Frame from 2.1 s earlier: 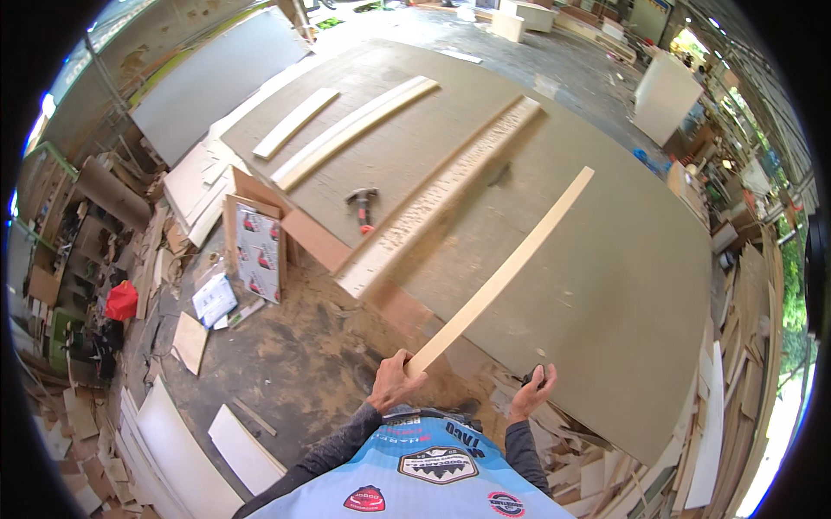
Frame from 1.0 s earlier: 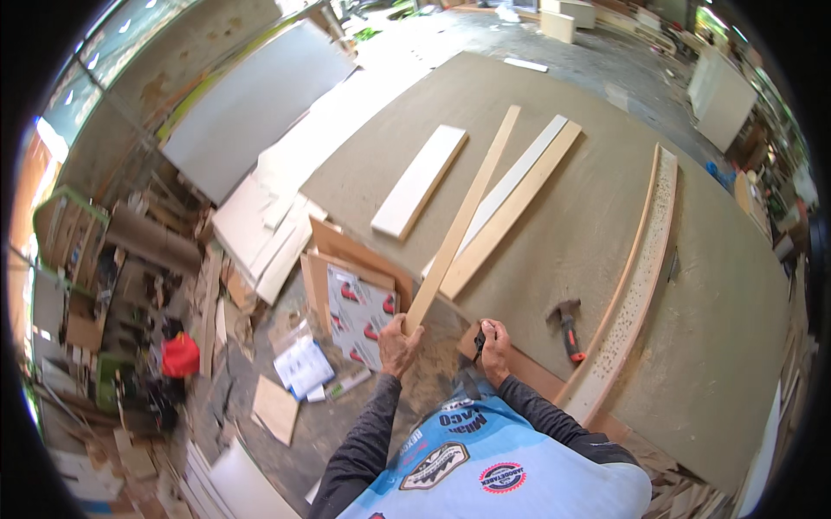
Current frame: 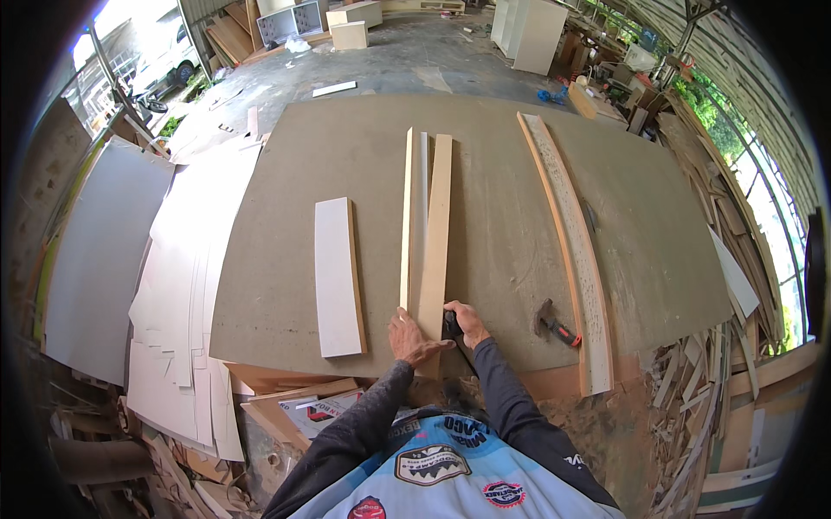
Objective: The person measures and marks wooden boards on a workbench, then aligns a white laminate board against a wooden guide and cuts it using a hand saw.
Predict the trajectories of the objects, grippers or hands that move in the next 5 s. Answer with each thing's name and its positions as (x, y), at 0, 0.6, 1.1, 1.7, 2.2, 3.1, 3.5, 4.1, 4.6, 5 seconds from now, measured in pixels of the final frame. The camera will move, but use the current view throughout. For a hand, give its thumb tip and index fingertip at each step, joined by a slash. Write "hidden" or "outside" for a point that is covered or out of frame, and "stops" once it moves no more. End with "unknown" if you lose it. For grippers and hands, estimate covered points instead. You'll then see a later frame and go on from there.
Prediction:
thin wooden strip with white laminate face: (406, 221) (405, 222) (387, 205) (261, 224) (269, 242) (291, 255) stops
narrow white laminate strip: (419, 221) (418, 207) (399, 213) (271, 227) (279, 248) (295, 260) stops
wider wooden strip with white laminate face: (436, 247) (430, 237) (411, 259) (281, 257) (294, 260) (302, 265) stops
long speckled wooden guide fence with crosspiece: (579, 244) (579, 244) (579, 244) (579, 244) (579, 244) (579, 244) (579, 244) (579, 244) (565, 259) (552, 259)
claw hammer with red and black handle: (556, 326) (556, 326) (556, 326) (556, 326) (556, 326) (556, 326) (544, 325) (620, 361) (631, 389) (663, 387)
black and yellow tape measure: (451, 324) (442, 314) (427, 332) (409, 365) (465, 386) (631, 328) (638, 319) stops
left hand: (446, 342)/(402, 312) (437, 332)/(401, 319) (416, 347)/(387, 313) (275, 354)/(250, 324) (290, 343)/(257, 320) (534, 349)/(513, 332) (531, 320)/(492, 314) (605, 367)/(594, 340) (592, 399)/(581, 347) (582, 355)/(565, 333)
right hand: (447, 304)/(441, 308) (439, 294)/(435, 301) (420, 315)/(414, 307) (392, 357)/(389, 353) (470, 369)/(461, 368) (623, 327)/(633, 325) (601, 339)/(607, 326) (589, 383)/(581, 375) (621, 376)/(622, 378) (635, 386)/(628, 381)

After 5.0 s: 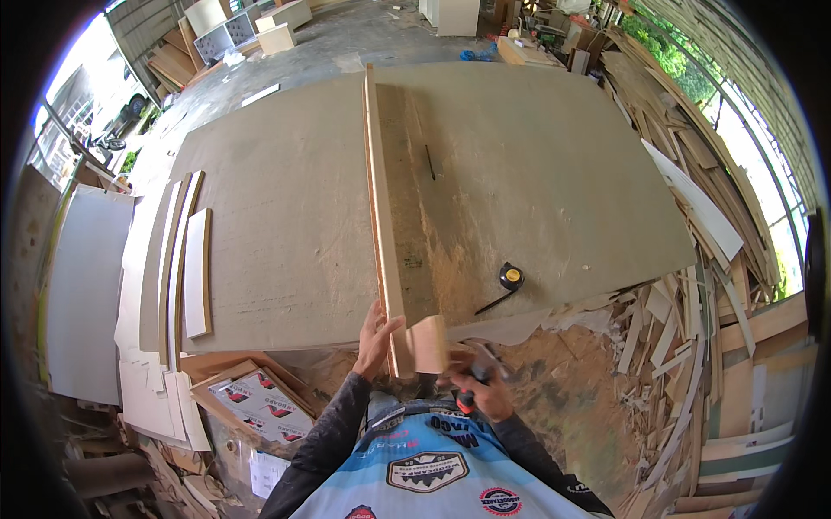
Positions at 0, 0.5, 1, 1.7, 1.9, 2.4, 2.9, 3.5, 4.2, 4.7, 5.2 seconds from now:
long speckled wooden guide fence with crosspiece: (383, 221) (370, 222) (371, 219) (359, 219) (355, 219) (345, 230) (330, 241) (316, 252) (299, 244) (305, 257) (300, 251)
claw hammer with red and black handle: (478, 376) (437, 317) (427, 299) (394, 304) (397, 293) (366, 256) (355, 267) (353, 251) (338, 246) (336, 211) (336, 207)
left hand: (400, 326)/(389, 301) (387, 311)/(389, 307) (378, 306)/(388, 312) (376, 321)/(372, 305) (364, 331)/(364, 310) (346, 376)/(347, 352) (329, 380)/(329, 356) (308, 421)/(306, 396) (288, 433)/(291, 411) (298, 464)/(296, 443) (290, 459)/(289, 438)
right hand: (457, 369)/(453, 360) (438, 310)/(433, 318) (420, 289)/(414, 300) (394, 294)/(392, 304) (397, 283)/(395, 293) (369, 255)/(371, 262) (356, 264)/(356, 275) (358, 247)/(353, 252) (341, 239)/(340, 246) (340, 203)/(336, 209) (331, 197)/(330, 202)

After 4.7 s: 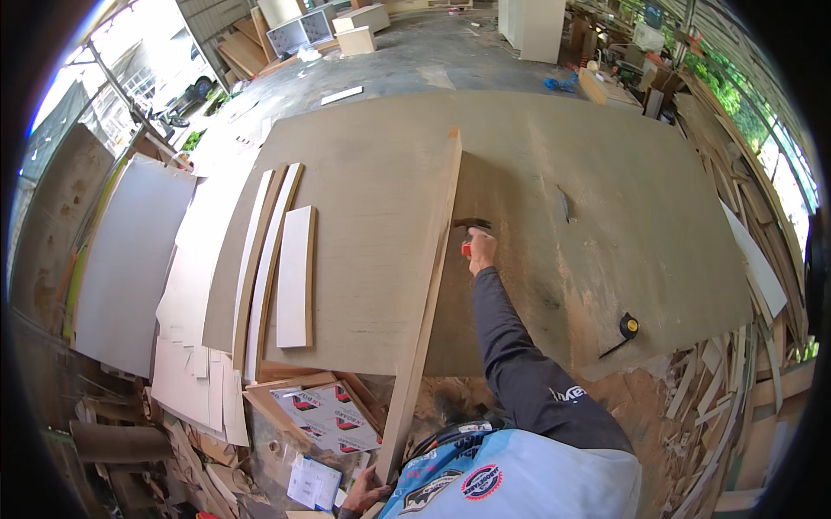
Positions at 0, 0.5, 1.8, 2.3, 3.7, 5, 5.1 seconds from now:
long speckled wooden guide fence with crosspiece: (434, 279) (430, 272) (431, 251) (435, 235) (436, 240) (514, 243) (514, 243)
claw hammer with red and black handle: (471, 237) (474, 233) (546, 325) (507, 336) (522, 330) stops
black and yellow tape measure: (628, 326) (628, 326) (628, 326) (628, 326) (628, 326) (593, 340) (595, 339)
left hand: (390, 488)/(387, 466) (385, 484)/(384, 462) (449, 384)/(434, 353) (449, 365)/(435, 340) (440, 350)/(406, 323) (555, 339)/(549, 325) (571, 340)/(570, 330)
right hand: (474, 228)/(468, 234) (467, 221)/(463, 226) (548, 327)/(546, 318) (506, 337)/(505, 326) (619, 334)/(635, 318) (572, 347)/(566, 339) (571, 350)/(567, 337)

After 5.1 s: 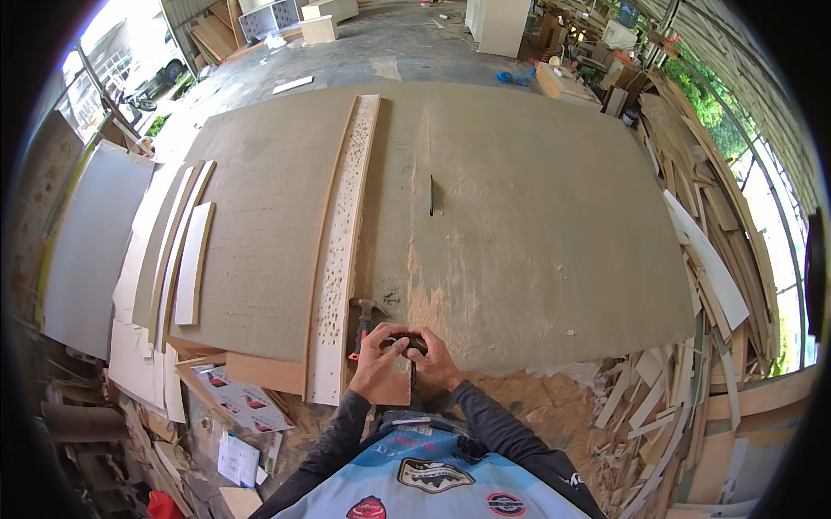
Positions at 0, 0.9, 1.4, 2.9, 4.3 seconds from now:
long speckled wooden guide fence with crosspiece: (339, 236) (344, 212) (347, 207) (366, 209) (359, 210)
black and yellow tape measure: (412, 343) (515, 240) (490, 211) (507, 224) (500, 211)
left hand: (402, 340)/(404, 329) (354, 306)/(314, 284) (352, 312)/(318, 286) (377, 310)/(342, 287) (366, 310)/(333, 286)
right hand: (405, 350)/(409, 336) (510, 246)/(510, 240) (484, 219)/(485, 215) (502, 231)/(503, 226) (496, 220)/(496, 214)

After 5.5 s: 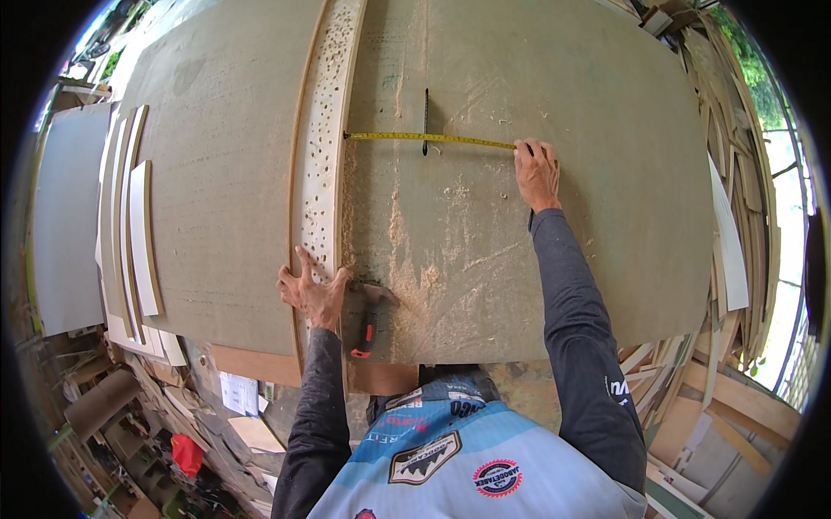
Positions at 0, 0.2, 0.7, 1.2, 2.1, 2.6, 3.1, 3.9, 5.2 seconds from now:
long speckled wooden guide fence with crosspiece: (319, 153) (320, 152) (321, 149) (322, 146) (324, 147) (336, 161) stops
claw hammer with red and black handle: (367, 318) (367, 318) (367, 318) (367, 318) (367, 318) (367, 318) (367, 318) (392, 309) (350, 266)
black and yellow tape measure: (528, 151) (529, 151) (528, 151) (527, 151) (526, 151) (341, 200) (250, 294) stops
left hand: (341, 274)/(299, 246) (341, 274)/(300, 247) (343, 273)/(300, 247) (344, 272)/(300, 247) (345, 268)/(300, 246) (351, 273)/(304, 240) (353, 260)/(303, 228) (341, 219)/(302, 189) (341, 222)/(306, 194)

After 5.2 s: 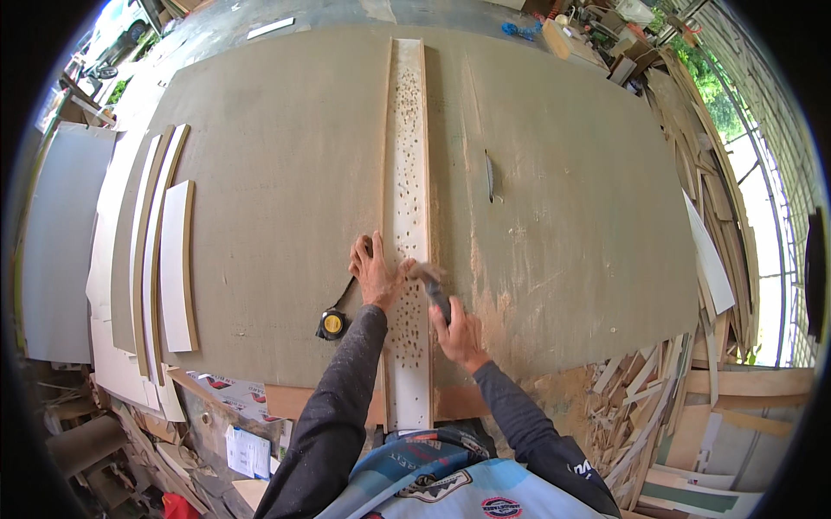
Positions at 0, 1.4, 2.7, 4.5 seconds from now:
claw hammer with red and black handle: (436, 296) (414, 185) (418, 94) (329, 241)
right hand: (432, 310)/(443, 306) (415, 195)/(431, 200) (414, 100)/(426, 109) (568, 440)/(569, 443)

